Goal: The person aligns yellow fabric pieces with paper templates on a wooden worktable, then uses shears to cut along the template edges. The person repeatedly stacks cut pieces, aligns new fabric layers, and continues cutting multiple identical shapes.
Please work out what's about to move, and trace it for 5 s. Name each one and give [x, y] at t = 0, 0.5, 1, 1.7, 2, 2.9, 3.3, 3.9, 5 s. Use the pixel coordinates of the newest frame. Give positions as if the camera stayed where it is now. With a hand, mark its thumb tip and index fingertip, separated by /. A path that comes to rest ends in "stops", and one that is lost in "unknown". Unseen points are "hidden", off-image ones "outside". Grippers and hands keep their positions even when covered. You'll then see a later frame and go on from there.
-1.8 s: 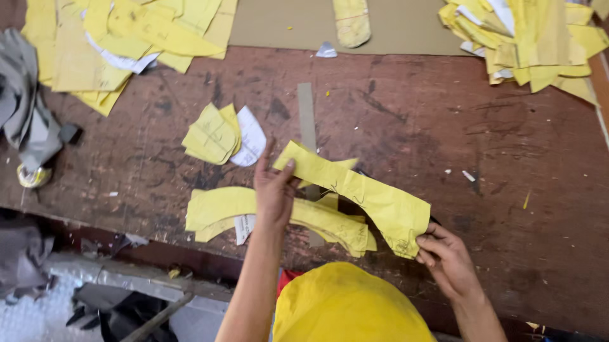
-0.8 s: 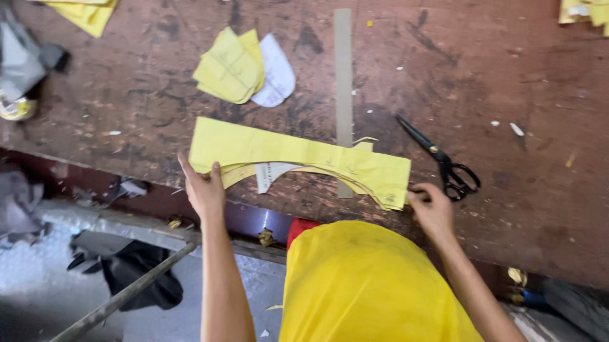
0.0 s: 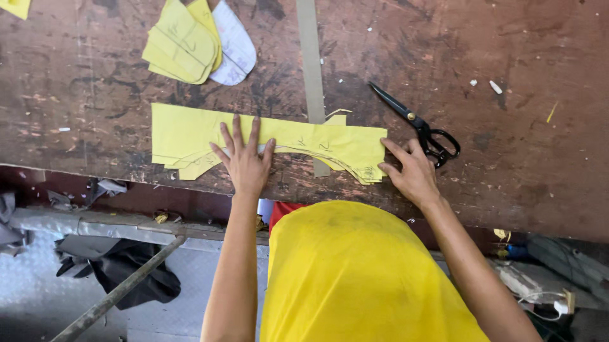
left hand: [274, 141]/[257, 118] [260, 145]/[245, 125] [261, 160]/[248, 142] [288, 159]/[283, 139] [296, 161]/[291, 145] [303, 160]/[298, 142] [316, 173]/[307, 156] [366, 154]/[345, 131] [377, 159]/[340, 126]
right hand: [381, 167]/[384, 140] [410, 143]/[413, 124] [382, 144]/[390, 117] [376, 147]/[386, 117] [481, 112]/[488, 100] [461, 59]/[469, 44] outside outside [368, 139]/[364, 138]

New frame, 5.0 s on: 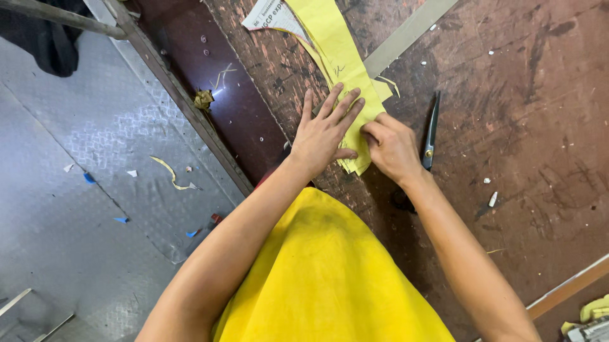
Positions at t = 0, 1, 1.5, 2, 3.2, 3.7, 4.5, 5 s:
left hand: [353, 160]/[362, 101] [352, 159]/[363, 104] [350, 161]/[361, 96] [347, 163]/[370, 105] [313, 113]/[304, 79] [347, 125]/[356, 96] [349, 129]/[360, 113] [505, 189]/[502, 148]
right hand: [367, 138]/[366, 133] [391, 129]/[390, 124] [378, 150]/[378, 144] [374, 152]/[375, 147] [531, 191]/[530, 192] [588, 235]/[597, 237] outside [519, 222]/[525, 220]

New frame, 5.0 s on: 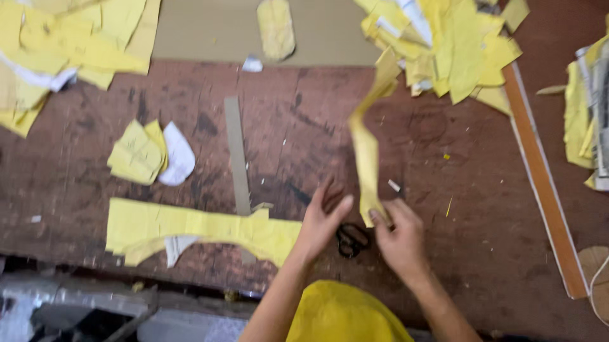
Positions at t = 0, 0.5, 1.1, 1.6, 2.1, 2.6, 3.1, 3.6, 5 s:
pale yellow paper pattern with flared ends: [364, 143] [305, 191] [261, 240] [267, 248] [241, 227] [259, 226] [253, 217] [244, 238] [244, 238]
left hand: [348, 203]/[331, 179] [341, 219]/[338, 204] [194, 243]/[187, 234] [198, 261]/[188, 241] [180, 241]/[177, 216] [260, 219]/[220, 207] [231, 216]/[190, 207] [296, 248]/[288, 232] [290, 174]/[282, 151]
right hand: [375, 212]/[378, 205] [349, 246]/[343, 222] [325, 228]/[318, 216] [345, 225]/[335, 199] [315, 216]/[310, 194] [315, 244]/[316, 211] [320, 250]/[324, 206] [399, 184]/[402, 174] [405, 258]/[400, 257]

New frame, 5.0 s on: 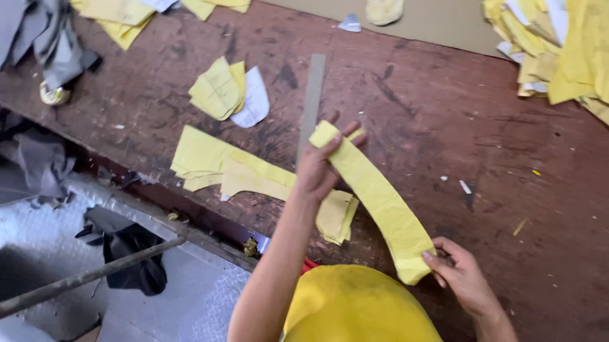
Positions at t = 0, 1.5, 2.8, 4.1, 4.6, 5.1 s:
curved yellow paper pattern band: [379, 195] [261, 166] [275, 162] [275, 162] [275, 162] hidden
narrow yellow paper pattern with writing: hidden hidden outside [336, 242] [263, 162] [286, 157]
left hand: [337, 137]/[336, 115] [259, 152]/[230, 137] [309, 190]/[307, 178] [330, 257]/[334, 238] [234, 154]/[234, 141] [300, 157]/[281, 134]
right hand: [424, 255]/[420, 253] [341, 216]/[339, 194] outside [369, 243]/[367, 234] [353, 204]/[355, 200] [364, 206]/[359, 188]

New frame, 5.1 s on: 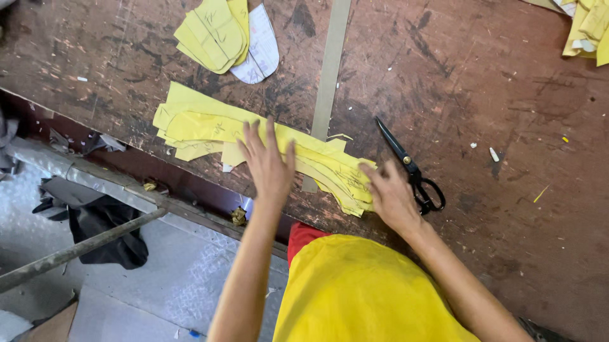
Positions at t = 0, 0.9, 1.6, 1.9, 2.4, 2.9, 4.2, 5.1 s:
narrow yellow paper pattern with writing: [278, 143] [291, 157] [291, 157] [291, 157] [291, 157] [291, 157] hidden hidden
arched yellow paper pattern: hidden hidden outside [539, 60] [412, 134] [410, 234] [277, 140] [293, 156]
left hand: [292, 139]/[267, 116] [256, 136]/[222, 124] [321, 162]/[319, 147] [419, 176]/[409, 143] [406, 135]/[385, 94] [430, 227]/[464, 185] [184, 110]/[177, 87] [299, 162]/[272, 136]
right hand: [367, 186]/[360, 167] [379, 190]/[380, 168] outside [532, 134]/[533, 118] [479, 203]/[466, 211] [444, 216]/[422, 187] [354, 177]/[357, 157] [401, 205]/[402, 190]

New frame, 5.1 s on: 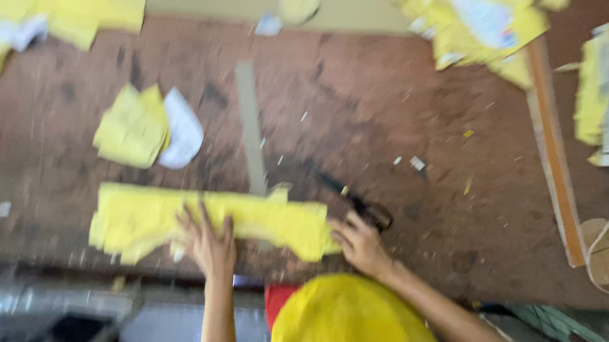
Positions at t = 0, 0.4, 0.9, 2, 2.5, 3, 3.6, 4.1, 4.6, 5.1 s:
curved white calendar paper template: [481, 17] [481, 17] outside [181, 219] [191, 208] [192, 212] [213, 198] stops
broad bright yellow paper pattern: hidden hidden outside outside outside outside outside outside [373, 146] [318, 212]
left hand: [230, 216]/[197, 197] [272, 227]/[260, 211] [260, 210]/[249, 196] [116, 199]/[108, 193] [191, 209]/[158, 199] [220, 207]/[195, 192] [195, 225]/[168, 220] [212, 219]/[190, 208] [355, 173]/[332, 145] [316, 220]/[306, 201]
right hand: [331, 235]/[329, 220] [449, 75]/[461, 63] [483, 39]/[483, 27] [309, 246]/[304, 235] [296, 231]/[294, 216] [305, 233]/[290, 222] [439, 59]/[463, 42] [471, 49]/[476, 42] [352, 213]/[352, 190] [335, 215]/[325, 192]

